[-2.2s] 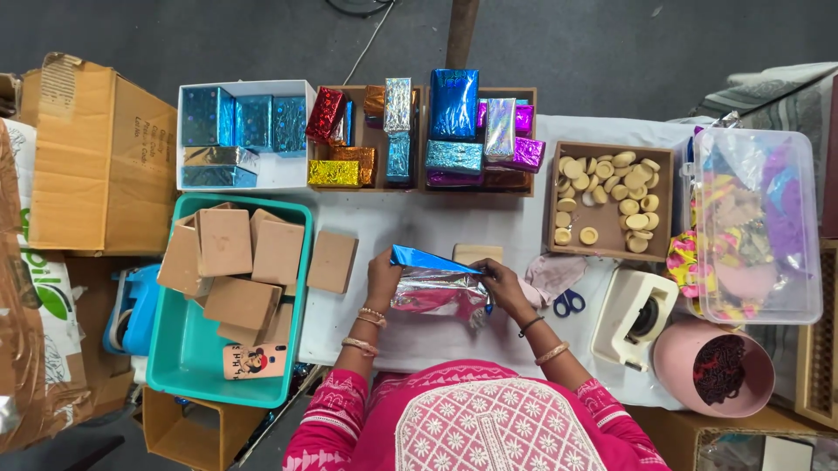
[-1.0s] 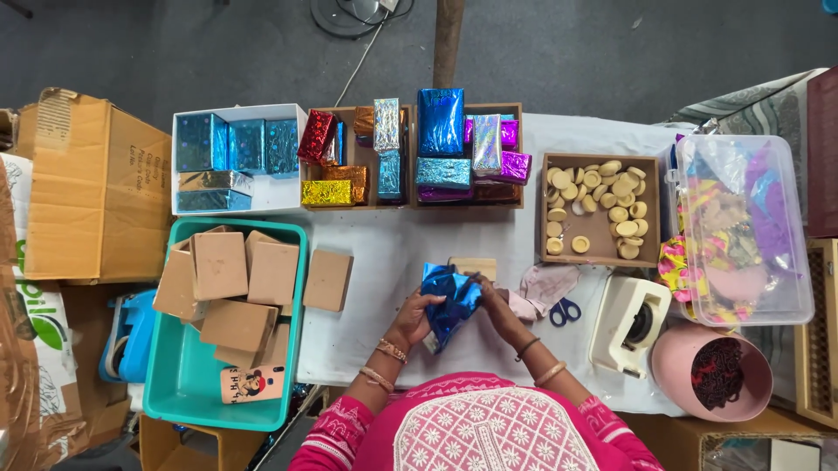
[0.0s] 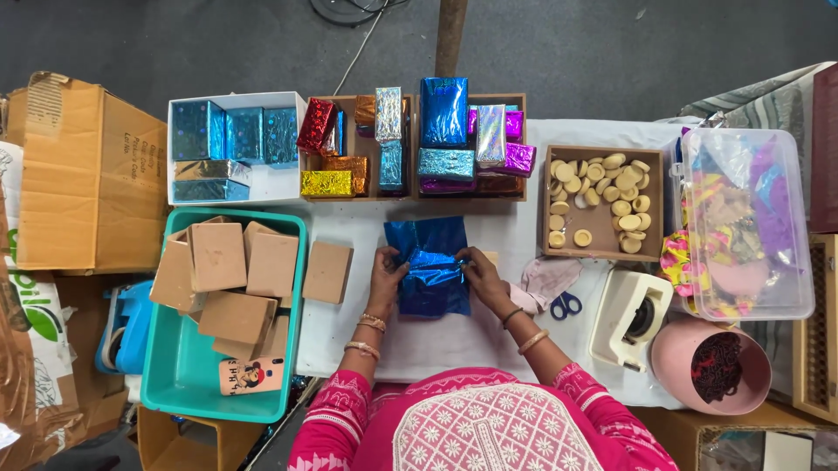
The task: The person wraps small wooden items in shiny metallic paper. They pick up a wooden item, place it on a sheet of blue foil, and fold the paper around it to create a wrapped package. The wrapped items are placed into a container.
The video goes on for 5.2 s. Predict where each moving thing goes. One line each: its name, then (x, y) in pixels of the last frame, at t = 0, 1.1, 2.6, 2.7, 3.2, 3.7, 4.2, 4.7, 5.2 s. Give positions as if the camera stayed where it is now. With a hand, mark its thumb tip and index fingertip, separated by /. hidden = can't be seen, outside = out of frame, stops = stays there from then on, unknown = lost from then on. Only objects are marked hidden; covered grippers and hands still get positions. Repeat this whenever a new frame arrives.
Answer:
blue and silver foil sheet: (429, 266) (416, 286) (405, 257) (407, 259) (411, 254) (437, 255) (441, 255) (453, 252) (456, 256)
small pale wooden block: (484, 260) (484, 260) (484, 260) (484, 260) (477, 271) (480, 264) (454, 240) (455, 241) (455, 252)
left hand: (410, 265)/(401, 251) (452, 290)/(437, 257) (417, 280)/(422, 258) (420, 282)/(426, 259) (451, 287)/(432, 248) (474, 281)/(454, 245) (472, 286)/(455, 255) (461, 306)/(465, 286) (461, 306)/(467, 292)
right hand: (461, 268)/(459, 255) (454, 267)/(447, 254) (450, 219)/(446, 220) (453, 228)/(454, 221) (477, 294)/(482, 263) (478, 286)/(482, 255) (455, 258)/(460, 231) (462, 258)/(460, 228) (461, 267)/(458, 245)

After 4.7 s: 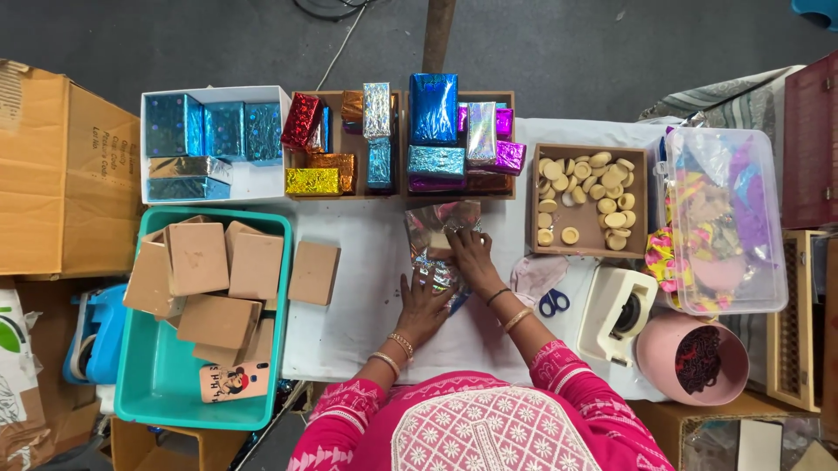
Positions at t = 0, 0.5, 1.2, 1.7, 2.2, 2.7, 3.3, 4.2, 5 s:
small pale wooden block: (444, 245) (442, 255) (447, 264) (452, 263) (453, 262) (453, 266) (450, 265) (440, 267) (448, 261)
pale pink cloth: (538, 277) (538, 277) (538, 277) (538, 277) (538, 277) (538, 277) (506, 304) (464, 258) (531, 268)
left hand: (449, 309)/(453, 288) (449, 308)/(455, 294) (452, 321)/(462, 312) (439, 311)/(451, 294) (439, 278)/(439, 247) (435, 283)/(445, 250) (435, 283)/(440, 248) (439, 279)/(435, 253) (438, 278)/(433, 250)
right hand: (449, 260)/(448, 230) (448, 269)/(446, 247) (460, 280)/(459, 250) (479, 290)/(484, 251) (480, 288)/(477, 273) (478, 291)/(479, 271) (505, 289)/(524, 266) (446, 278)/(445, 250) (536, 280)/(545, 259)

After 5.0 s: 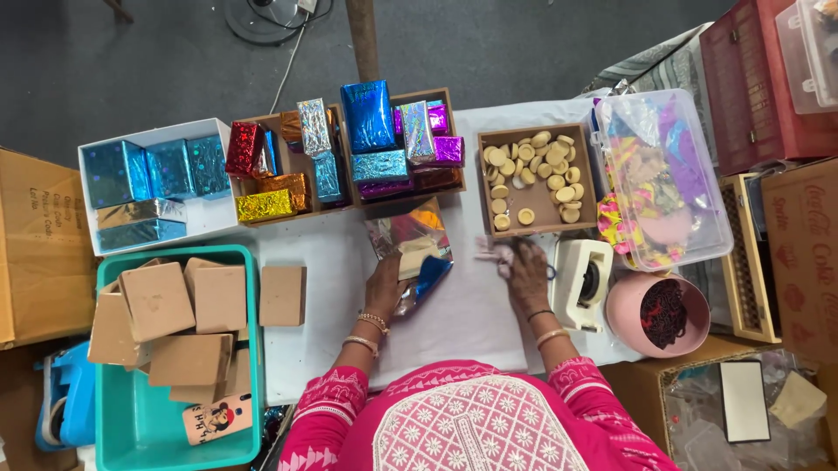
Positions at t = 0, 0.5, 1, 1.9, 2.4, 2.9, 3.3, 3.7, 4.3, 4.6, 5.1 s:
blue and silver foil sheet: (412, 255) (415, 258) (418, 263) (417, 266) (419, 269) (418, 279) (421, 276) (425, 275) (419, 273) stops
pale pink cloth: (498, 254) (531, 247) (534, 257) stops
left hand: (410, 279)/(400, 252) (410, 278)/(400, 253) (412, 279)/(401, 254) (396, 235)/(381, 224) (397, 253)/(395, 249) (402, 287)/(403, 272) (406, 287)/(415, 268) (407, 287)/(415, 269) (400, 283)/(416, 270) (401, 284)/(412, 274) (402, 287)/(408, 276)
right hand: (505, 265)/(510, 243) (529, 257)/(526, 246) (442, 267)/(440, 258) (430, 274)/(413, 257) (421, 269)/(412, 256) (428, 275)/(427, 270) (436, 268)/(441, 247) (445, 259)/(440, 246) (455, 260)/(455, 255) (466, 258)/(459, 252) (450, 244)/(441, 238)

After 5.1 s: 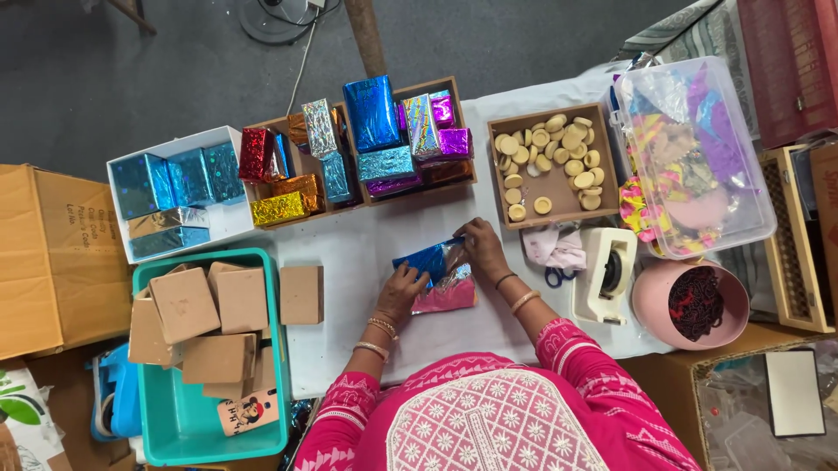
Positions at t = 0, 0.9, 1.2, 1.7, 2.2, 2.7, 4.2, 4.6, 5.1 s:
left hand: (420, 285)/(426, 274) (416, 282)/(420, 272) (416, 283)/(420, 273) (414, 282)/(420, 272) (415, 283)/(427, 268) (426, 277)/(418, 281) (420, 274)/(427, 260) (419, 271)/(427, 258) (398, 276)/(399, 262)
right hand: (466, 239)/(457, 233) (460, 251)/(463, 247) (448, 262)/(460, 247) (454, 267)/(464, 246) (462, 266)/(469, 254) (467, 266)/(473, 254) (451, 304)/(453, 272) (442, 269)/(437, 254) (441, 273)/(425, 251)

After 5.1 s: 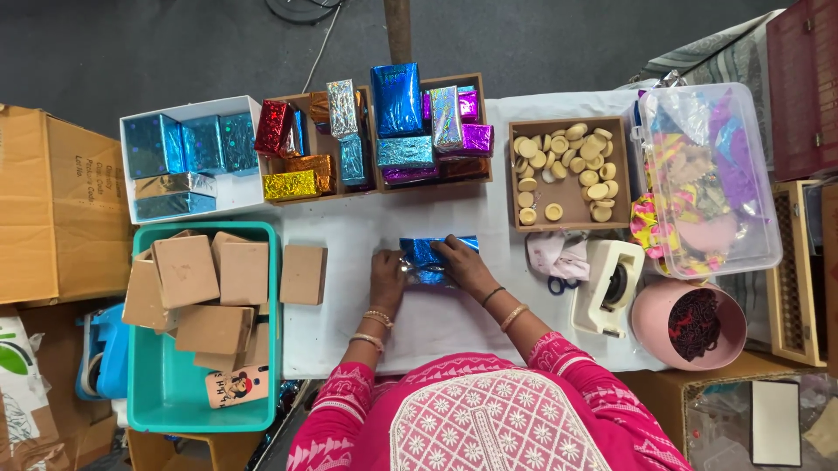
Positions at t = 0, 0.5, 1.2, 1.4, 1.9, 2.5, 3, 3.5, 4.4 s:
left hand: (402, 266)/(404, 253) (420, 266)/(407, 263) (427, 265)/(425, 242) (427, 268)/(432, 244) (425, 269)/(431, 251) stops
right hand: (447, 267)/(433, 243) (450, 267)/(434, 244) (451, 265)/(437, 243) (453, 266)/(437, 243) (468, 274)/(460, 258) (463, 288)/(452, 273) (456, 273)/(453, 257) (469, 284)/(478, 262) (484, 261)/(489, 252)

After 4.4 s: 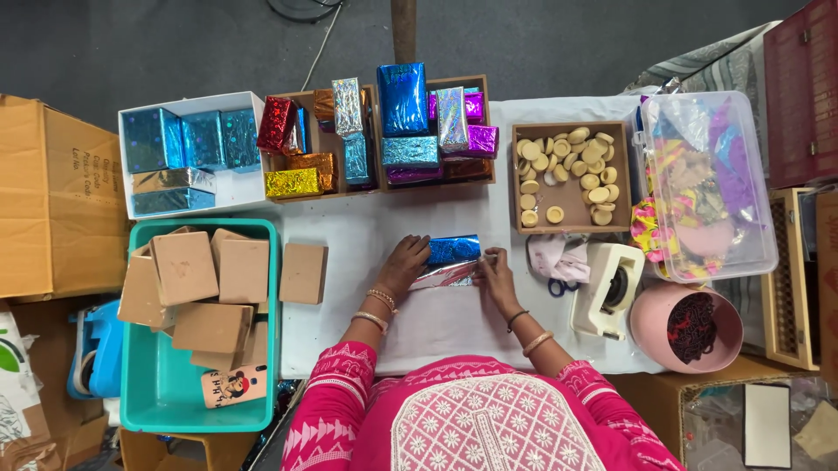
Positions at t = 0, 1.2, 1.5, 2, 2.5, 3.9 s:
left hand: (424, 266)/(429, 249) (423, 267)/(429, 250) (423, 269)/(429, 250) (422, 268)/(430, 249) (426, 268)/(430, 247) (439, 259)/(438, 237)
right hand: (481, 259)/(486, 251) (445, 291)/(446, 285) (453, 287)/(443, 277) (456, 281)/(451, 274) (454, 254)/(450, 249) (449, 251)/(449, 248)

